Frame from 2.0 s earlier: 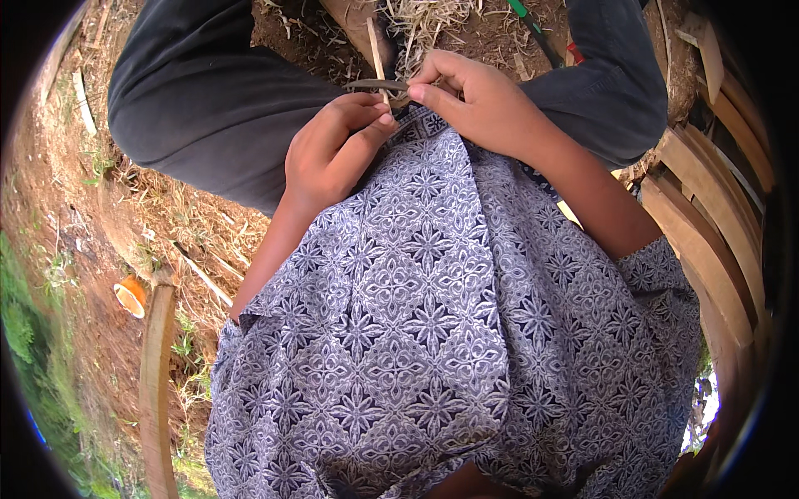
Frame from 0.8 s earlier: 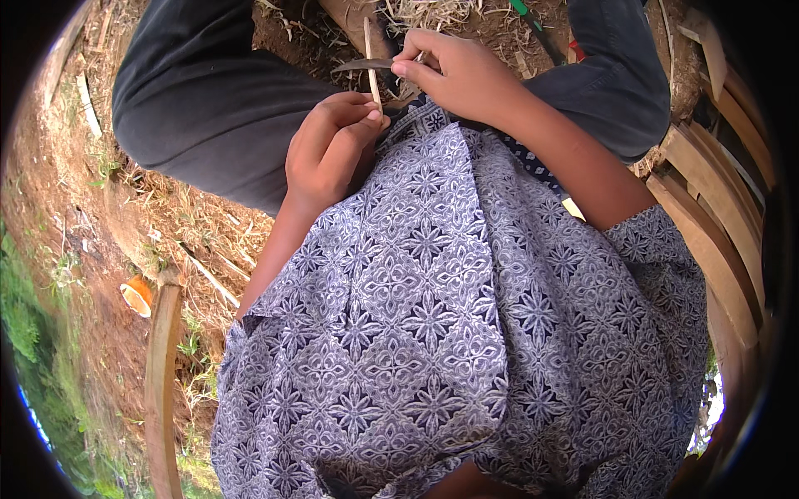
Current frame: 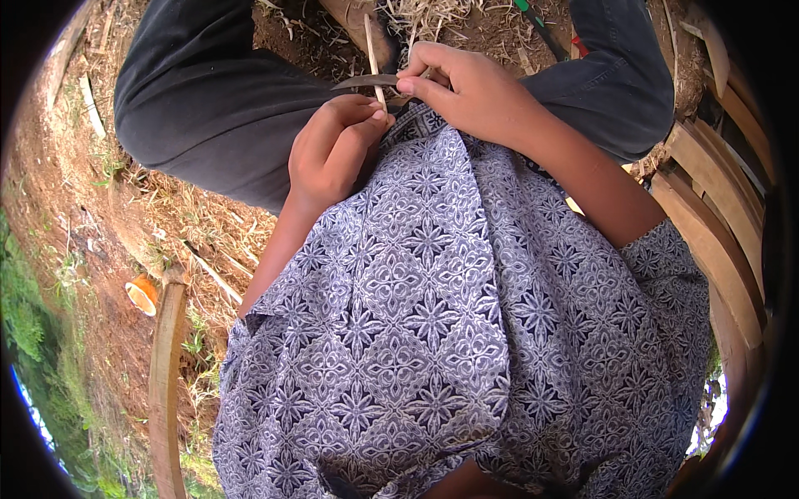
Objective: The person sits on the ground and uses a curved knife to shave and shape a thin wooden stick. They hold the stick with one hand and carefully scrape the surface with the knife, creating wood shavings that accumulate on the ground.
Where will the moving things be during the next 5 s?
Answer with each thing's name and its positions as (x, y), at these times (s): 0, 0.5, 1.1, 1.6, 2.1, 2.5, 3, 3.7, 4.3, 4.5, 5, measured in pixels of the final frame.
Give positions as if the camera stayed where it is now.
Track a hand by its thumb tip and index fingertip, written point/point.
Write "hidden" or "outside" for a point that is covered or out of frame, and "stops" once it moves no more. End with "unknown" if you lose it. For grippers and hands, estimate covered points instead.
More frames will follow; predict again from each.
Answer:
curved knife: (375, 80) (391, 85) (373, 85) (378, 85) (367, 81) (407, 25) (381, 66) (387, 46) (389, 68) (422, 25) (391, 73)
left hand: (384, 126)/(381, 113) (382, 130)/(381, 114) (374, 111)/(368, 114) (370, 107)/(367, 108) (368, 111)/(367, 106) (369, 118)/(366, 108) (370, 123)/(371, 111) (372, 120)/(375, 105) (380, 126)/(384, 111) stops
right hand: (406, 83)/(415, 81) (424, 94)/(433, 93) (402, 93)/(412, 87) (405, 96)/(415, 92) (398, 90)/(409, 84) (427, 47)/(435, 50) (400, 81)/(409, 78) (415, 58)/(426, 59) (418, 73)/(431, 70) (434, 41)/(448, 43) (416, 82)/(428, 80)

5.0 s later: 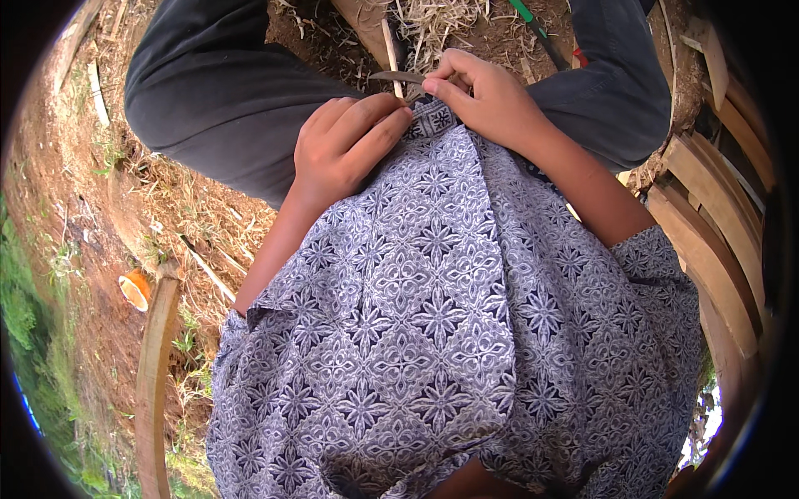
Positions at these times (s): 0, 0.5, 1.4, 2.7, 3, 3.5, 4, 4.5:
thin wooden stick: (393, 62) (398, 65) (395, 63) (392, 70) (386, 68) (374, 71) (383, 72) (384, 68)
curved knife: (403, 76) (428, 43) (419, 20) (422, 24) (408, 35) (372, 53) (371, 45) (383, 56)
left hand: (394, 132)/(407, 110) (400, 138)/(415, 114) (405, 136)/(418, 109) (400, 124)/(405, 109) (382, 112)/(397, 98) (376, 126)/(385, 104) (392, 126)/(399, 108) (400, 127)/(406, 111)
right hand: (428, 87)/(439, 86) (443, 53)/(452, 54) (429, 24)/(443, 25) (435, 27)/(449, 32) (415, 44)/(430, 47) (384, 59)/(398, 58) (385, 45)/(401, 42) (401, 56)/(418, 52)

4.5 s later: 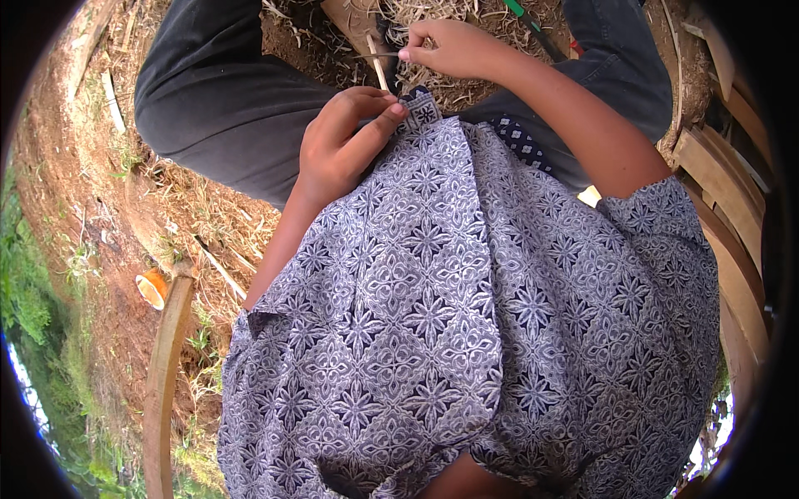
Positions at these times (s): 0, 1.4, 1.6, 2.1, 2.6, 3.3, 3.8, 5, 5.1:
thin wooden stick: (378, 67) (375, 61) (379, 65) (376, 59) (381, 64) (377, 60) (378, 62) (393, 60) (391, 58)
curved knife: (383, 55) (418, 42) (411, 38) (412, 21) (397, 30) (421, 73) (425, 46) (418, 48) (413, 58)
left hand: (397, 126)/(402, 109) (427, 135)/(430, 120) (426, 134)/(430, 119) (427, 134)/(430, 118) (424, 133)/(429, 116) (419, 135)/(425, 117) (418, 138)/(423, 112) (426, 131)/(430, 110) (425, 132)/(429, 110)
right hand: (401, 55)/(419, 50) (430, 45)/(451, 49) (423, 41)/(443, 43) (421, 29)/(440, 34) (411, 34)/(430, 30) (439, 78)/(457, 81) (448, 54)/(466, 57) (440, 55)/(456, 58) (434, 64)/(450, 66)

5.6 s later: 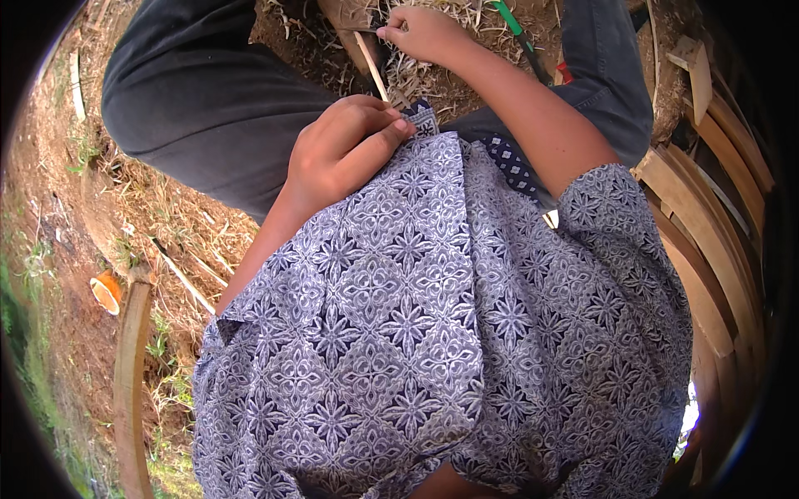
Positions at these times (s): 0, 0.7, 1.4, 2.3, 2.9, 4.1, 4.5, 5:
thin wooden stick: (372, 67) (370, 67) (372, 67) (370, 66) (349, 74) (311, 57) (340, 71) (337, 65)
curved knife: (366, 30) (375, 63) (378, 67) (387, 53) (374, 65) (343, 46) stops
left hand: (400, 143)/(407, 124) (398, 140)/(400, 122) (402, 144)/(407, 123) (398, 146)/(407, 122) (354, 122)/(341, 125) (273, 68)/(264, 77) (322, 93)/(308, 105) (315, 85)/(299, 99)
right hand: (382, 34)/(397, 33) (398, 64)/(416, 62) (399, 69)/(416, 69) (406, 61)/(417, 60) (400, 76)/(406, 77) (351, 51)/(360, 53) stops

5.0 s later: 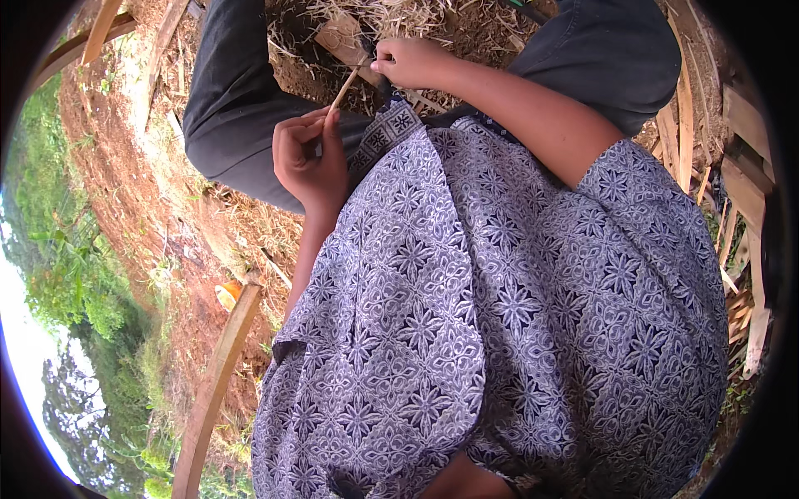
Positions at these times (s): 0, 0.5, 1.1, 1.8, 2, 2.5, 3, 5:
thin wooden stick: (343, 90) (343, 84) (341, 85) (347, 82) (352, 83) (382, 74) (391, 70) (390, 67)
curved knife: (366, 62) (363, 52) (370, 56) (372, 50) (376, 49) (403, 42) (426, 34) (437, 27)
left hand: (331, 114)/(321, 130) (318, 114)/(312, 123) (321, 112)/(314, 123) (331, 110)/(326, 119) (345, 110)/(338, 122) (399, 110)/(379, 122) (420, 107)/(399, 119) (436, 122)/(418, 120)
right hand: (372, 66)/(386, 66) (370, 56)/(381, 53) (373, 59)/(385, 54) (372, 53)/(386, 47) (382, 49)/(392, 42) (407, 42)/(424, 38) (433, 33)/(451, 28) (444, 27)/(463, 25)

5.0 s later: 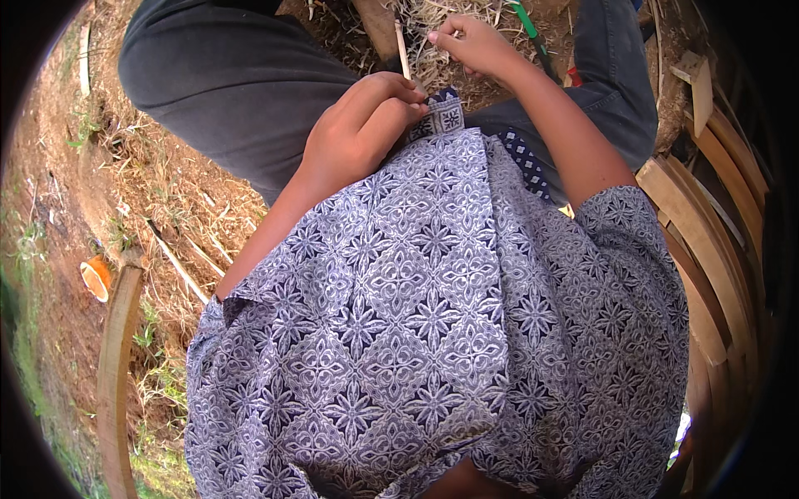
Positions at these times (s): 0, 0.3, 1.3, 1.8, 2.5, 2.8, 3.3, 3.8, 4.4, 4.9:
left hand: (419, 120)/(408, 112) (408, 119)/(407, 110) (406, 126)/(406, 111) (406, 129)/(410, 111) (410, 137)/(420, 117) (411, 143)/(420, 122) (416, 139)/(427, 122) (414, 143)/(425, 119) stops
right hand: (426, 37)/(440, 42) (419, 32)/(434, 31) (419, 32)/(433, 39) (426, 30)/(435, 33) (436, 24)/(441, 25) (434, 21)/(440, 21) (437, 27)/(440, 25) (429, 23)/(433, 22) (416, 33)/(431, 36) (420, 25)/(429, 33)

